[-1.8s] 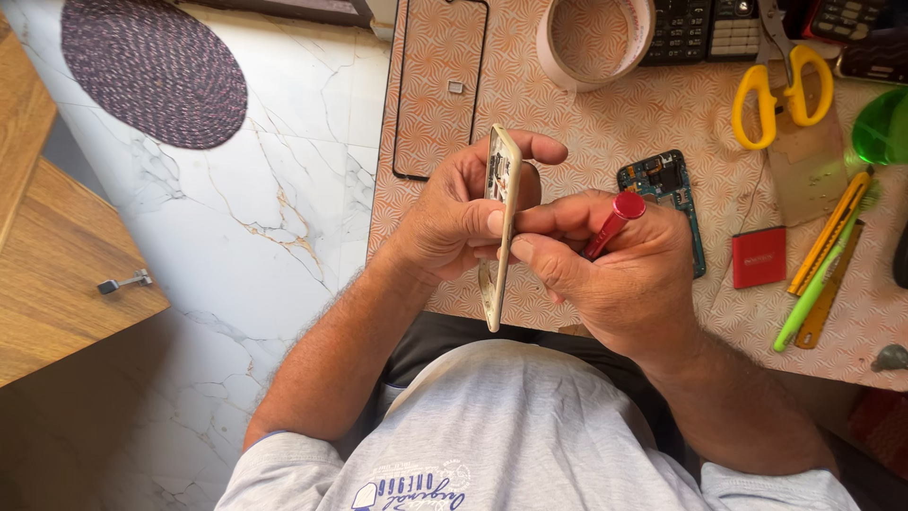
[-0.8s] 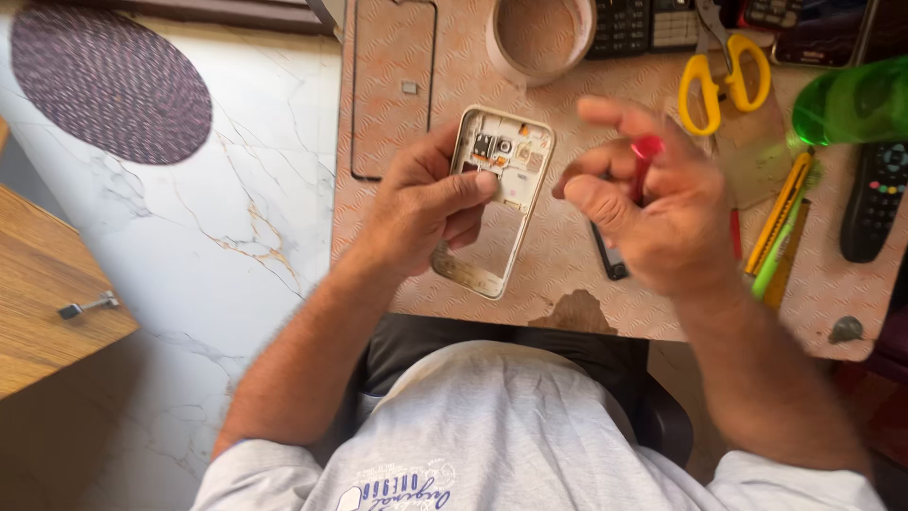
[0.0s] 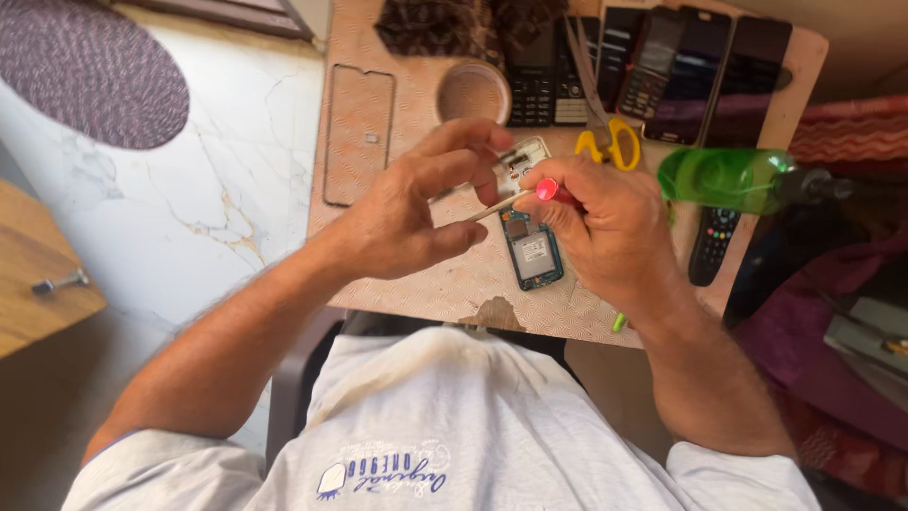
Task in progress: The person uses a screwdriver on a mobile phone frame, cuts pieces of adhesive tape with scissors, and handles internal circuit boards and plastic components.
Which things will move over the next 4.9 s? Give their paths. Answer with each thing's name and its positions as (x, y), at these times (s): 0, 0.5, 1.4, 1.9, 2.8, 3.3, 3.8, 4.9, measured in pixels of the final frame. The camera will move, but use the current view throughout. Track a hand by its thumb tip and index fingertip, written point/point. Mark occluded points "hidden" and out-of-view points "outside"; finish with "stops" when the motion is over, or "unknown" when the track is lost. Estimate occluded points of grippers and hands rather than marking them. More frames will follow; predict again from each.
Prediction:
white plastic phone frame: (477, 193) (445, 241) (430, 256) (428, 251) (431, 250) (434, 249) (434, 247) (433, 241)
red screwdriver: (556, 194) (537, 230) (504, 279) (487, 273) (487, 272) (487, 271) (489, 270) (495, 261)
left hand: (481, 236)/(487, 206) (452, 270)/(461, 235) (433, 295)/(432, 277) (431, 288)/(430, 267) (433, 286)/(434, 267) (436, 284)/(437, 266) (436, 283)/(435, 266) (441, 277)/(436, 264)
right hand: (519, 201)/(531, 181) (503, 220)/(504, 193) (473, 264)/(475, 248) (469, 255)/(465, 247) (466, 257)/(469, 248) stops

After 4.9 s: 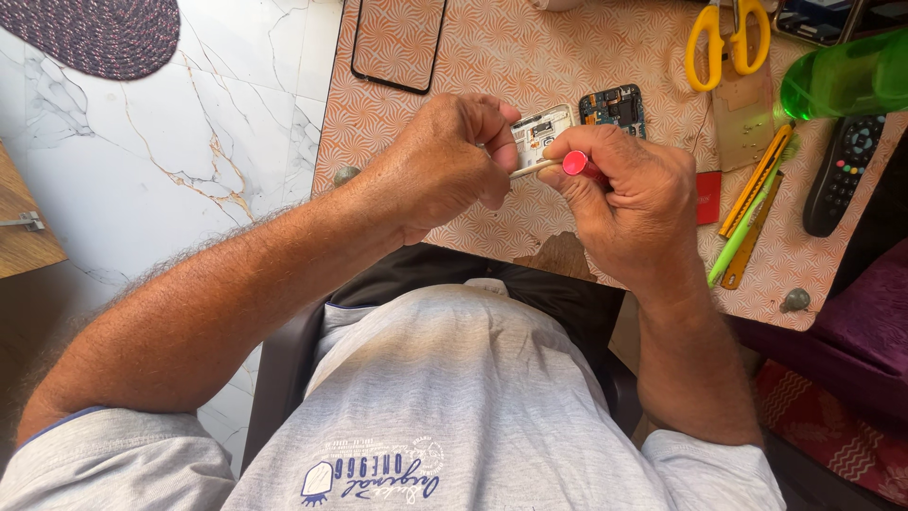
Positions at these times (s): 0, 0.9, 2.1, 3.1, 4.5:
white plastic phone frame: (498, 153) (497, 148) (498, 171) (451, 126) (450, 126)
red screwdriver: (582, 166) (600, 158) (630, 147) (577, 156) (539, 116)
left hand: (500, 205)/(498, 185) (506, 198)/(505, 179) (514, 194)/(503, 171) (437, 124)/(448, 81) (442, 127)/(442, 88)
right hand: (542, 164)/(556, 151) (539, 167)/(550, 147) (566, 163)/(569, 139) (538, 142)/(537, 129) (509, 125)/(523, 111)

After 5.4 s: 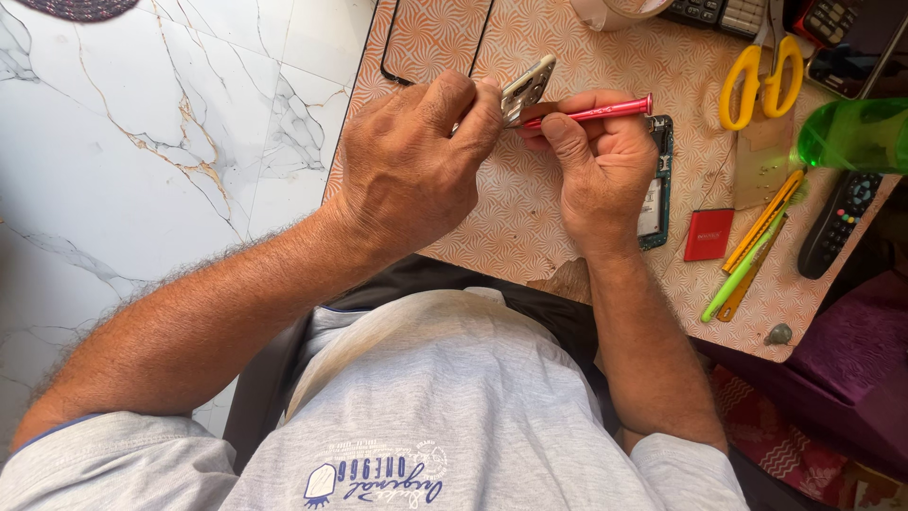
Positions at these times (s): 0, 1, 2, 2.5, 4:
white plastic phone frame: (490, 122) (492, 118) (490, 120) (562, 114) (596, 131)
red screwdriver: (582, 115) (577, 113) (628, 136) (718, 144) (808, 144)
left hand: (476, 126)/(490, 82) (480, 129)/(498, 82) (494, 108)/(511, 86) (554, 122)/(550, 73) (529, 129)/(546, 133)
right hand: (551, 120)/(558, 107) (548, 117)/(552, 104) (615, 128)/(615, 119) (659, 124)/(660, 111) (753, 131)/(722, 116)

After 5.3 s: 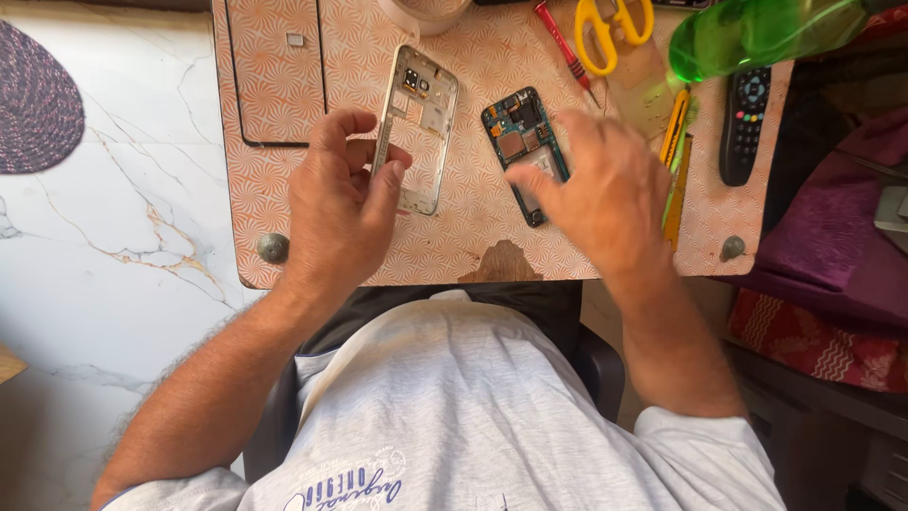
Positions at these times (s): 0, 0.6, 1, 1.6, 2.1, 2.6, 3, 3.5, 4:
phone body with exposed circuit board: (529, 153) (529, 153) (529, 153) (529, 149) (535, 149) (565, 159) (534, 163) (524, 149) (552, 129)
left hand: (391, 164)/(368, 120) (408, 173)/(390, 151) (489, 240)/(503, 207) (497, 243)/(513, 188) (497, 244)/(515, 191) (504, 234)/(515, 181) (498, 162)/(497, 134) (479, 148)/(477, 124) (436, 134)/(388, 93)
right hand: (510, 174)/(562, 121) (513, 187)/(571, 113) (518, 183)/(578, 113) (525, 186)/(568, 127) (525, 184)/(571, 128) (563, 161)/(562, 147) (564, 156)/(535, 136) (586, 155)/(497, 122) (616, 128)/(526, 130)

